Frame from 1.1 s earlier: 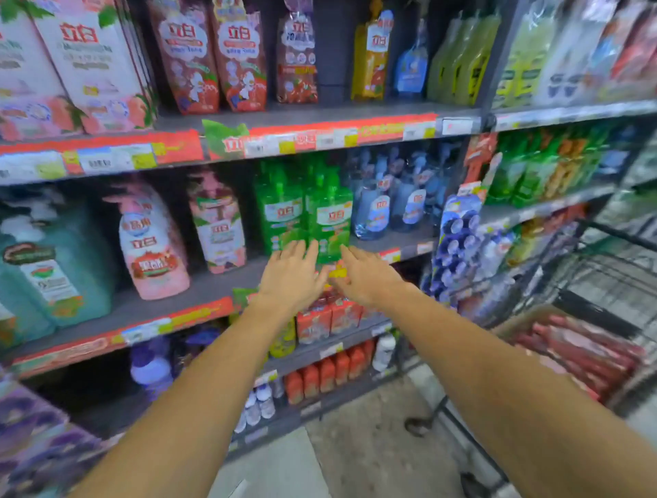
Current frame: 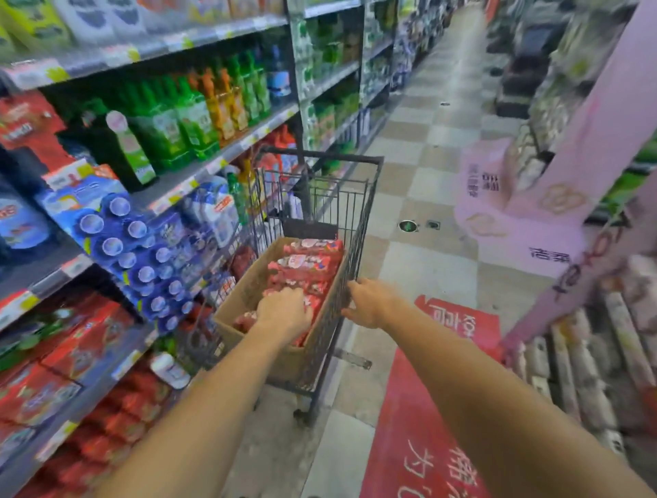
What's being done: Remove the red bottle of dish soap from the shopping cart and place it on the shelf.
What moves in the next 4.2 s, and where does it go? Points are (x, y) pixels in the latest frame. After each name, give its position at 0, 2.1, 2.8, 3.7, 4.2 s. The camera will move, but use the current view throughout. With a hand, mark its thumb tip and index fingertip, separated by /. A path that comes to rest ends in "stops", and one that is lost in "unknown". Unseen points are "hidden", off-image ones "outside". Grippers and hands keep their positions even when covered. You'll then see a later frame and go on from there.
red dish soap bottle with duck label: (303, 265) (304, 255) (294, 257) (124, 369) outside
red dish soap bottle with duck label: (313, 246) (312, 231) (301, 233) (148, 321) outside
left hand: (308, 301)/(295, 298) (304, 255)/(297, 274) (302, 263)/(293, 273) (149, 356)/(89, 403) outside
right hand: (340, 306)/(350, 289) (304, 244)/(315, 234) (299, 247)/(299, 249) (151, 327)/(128, 309) outside

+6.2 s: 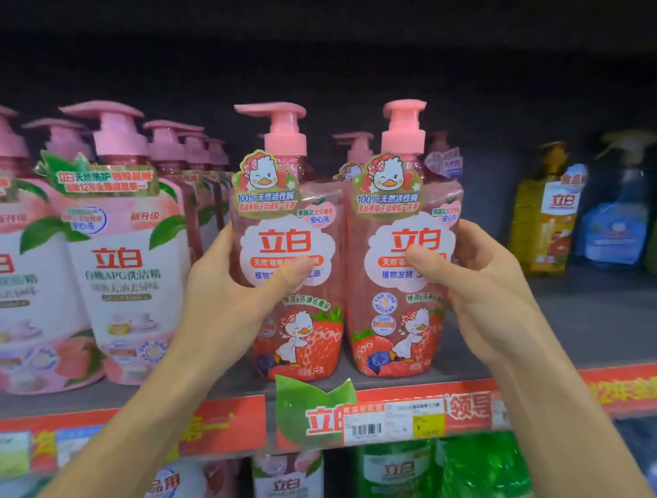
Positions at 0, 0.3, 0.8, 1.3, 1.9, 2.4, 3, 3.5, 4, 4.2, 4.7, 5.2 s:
red dish soap bottle with duck label: (287, 262) (286, 261) (287, 261) (288, 255) (286, 236) (288, 235) (284, 230) (284, 230) (284, 230) (284, 230) (284, 230) hidden
red dish soap bottle with duck label: (402, 259) (407, 257) (412, 270) (411, 264) (406, 263) (406, 260) (386, 251) (373, 240) (354, 233) (354, 233) (354, 233) hidden
left hand: (314, 272)/(286, 232) (300, 264)/(244, 211) (308, 267)/(221, 210) (340, 332)/(249, 235) (324, 300)/(250, 219) (321, 291)/(254, 218) (317, 349)/(278, 309) (322, 350)/(283, 310) (316, 361)/(286, 312) (343, 415)/(332, 338) outside unknown
right hand: (414, 261)/(416, 220) (416, 259)/(424, 208) (368, 305)/(408, 228) (362, 316)/(419, 236) (361, 312)/(417, 239) (364, 311)/(419, 241) (352, 295)/(406, 250) (344, 285)/(391, 253) (367, 316)/(412, 276) (377, 405)/(435, 343) outside unknown

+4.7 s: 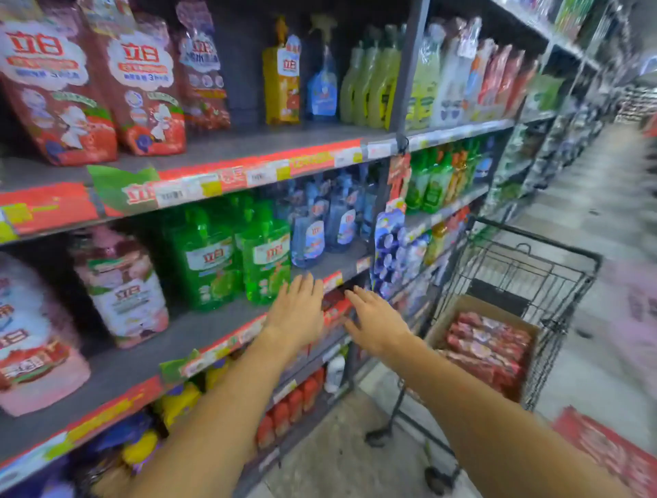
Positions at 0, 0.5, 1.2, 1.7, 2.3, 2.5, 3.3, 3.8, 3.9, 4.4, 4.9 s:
red dish soap bottle with duck label: (464, 367) (464, 367) (464, 367) (464, 367) (464, 367) (464, 367) (477, 376) (488, 377) (487, 375) (493, 359) (507, 363)
red dish soap bottle with duck label: (480, 352) (480, 352) (480, 352) (480, 352) (480, 352) (480, 352) (492, 362) (493, 369) (492, 370) (502, 348) (515, 334)
left hand: (320, 306)/(316, 272) (501, 369)/(488, 359) (548, 385)/(531, 376) (530, 364)/(514, 358) (492, 355)/(485, 359) (476, 352)/(465, 364) (481, 361)/(469, 374) (492, 369)/(481, 372) (491, 365)/(479, 369) (501, 359)/(485, 353) (520, 361)/(487, 359)
right hand: (342, 315)/(347, 289) (529, 397)/(530, 374) (582, 403)/(576, 395) (560, 378)/(549, 373) (504, 355)/(502, 351) (483, 355)/(486, 354) (482, 359)/(483, 356) (492, 374)/(483, 367) (491, 376)/(478, 371) (505, 351)/(488, 349) (527, 339)/(488, 324)

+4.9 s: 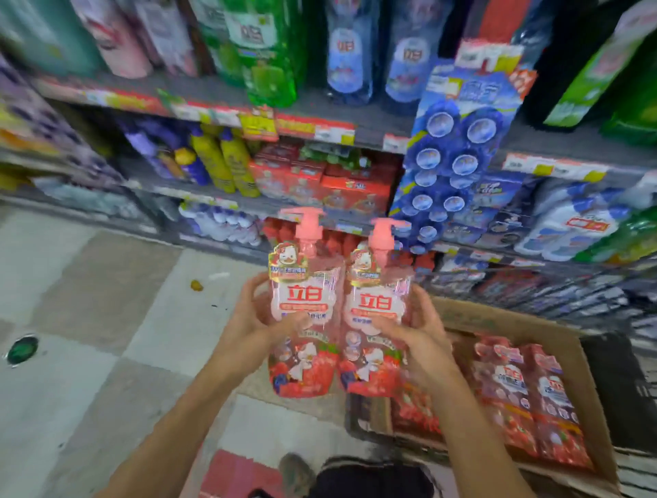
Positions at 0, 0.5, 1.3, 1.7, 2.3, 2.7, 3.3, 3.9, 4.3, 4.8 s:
red dish soap bottle with duck label: (305, 311) outside outside outside outside outside outside outside outside outside
red dish soap bottle with duck label: (376, 316) (88, 237) outside outside outside outside outside outside outside outside
left hand: (306, 320)/(283, 278) outside outside outside outside outside outside outside outside outside
right hand: (369, 332)/(389, 287) (101, 241)/(150, 172) outside outside outside outside outside outside outside outside

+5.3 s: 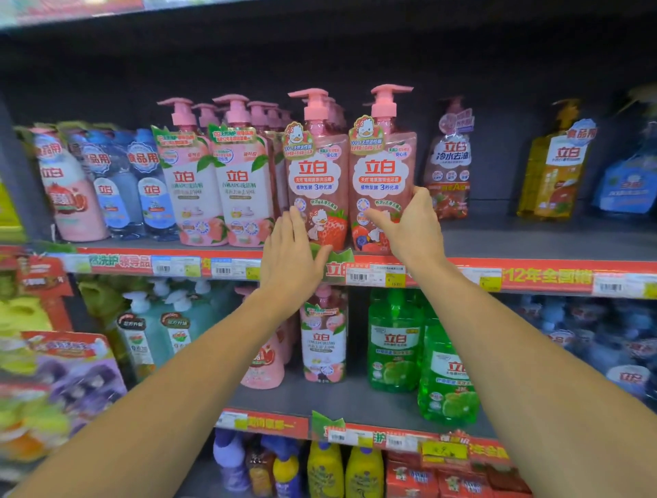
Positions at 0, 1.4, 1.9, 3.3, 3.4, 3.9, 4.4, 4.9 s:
left hand: (328, 243)/(289, 205) outside unknown
right hand: (366, 208)/(405, 194) outside unknown

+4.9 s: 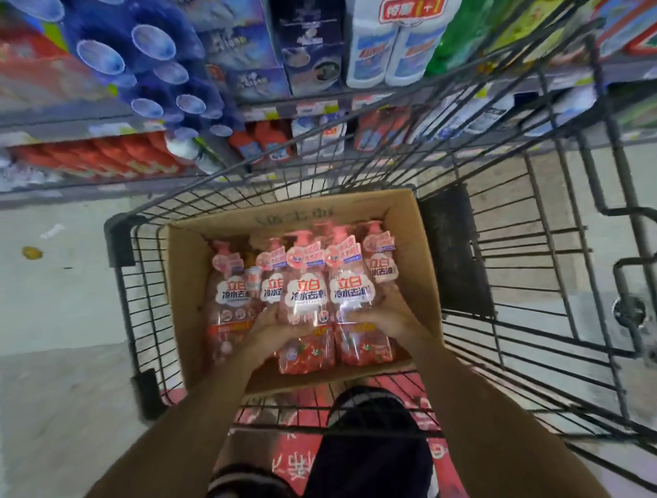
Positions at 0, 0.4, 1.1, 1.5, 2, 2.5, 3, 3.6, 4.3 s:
red dish soap bottle with pink hand tag: (306, 306) (214, 330) outside hidden hidden hidden hidden hidden hidden
red dish soap bottle with pink hand tag: (356, 300) (282, 318) outside hidden hidden hidden hidden hidden hidden
left hand: (319, 330)/(293, 306) (214, 374)/(199, 337) unknown
right hand: (345, 325)/(354, 298) (269, 352)/(287, 314) outside unknown

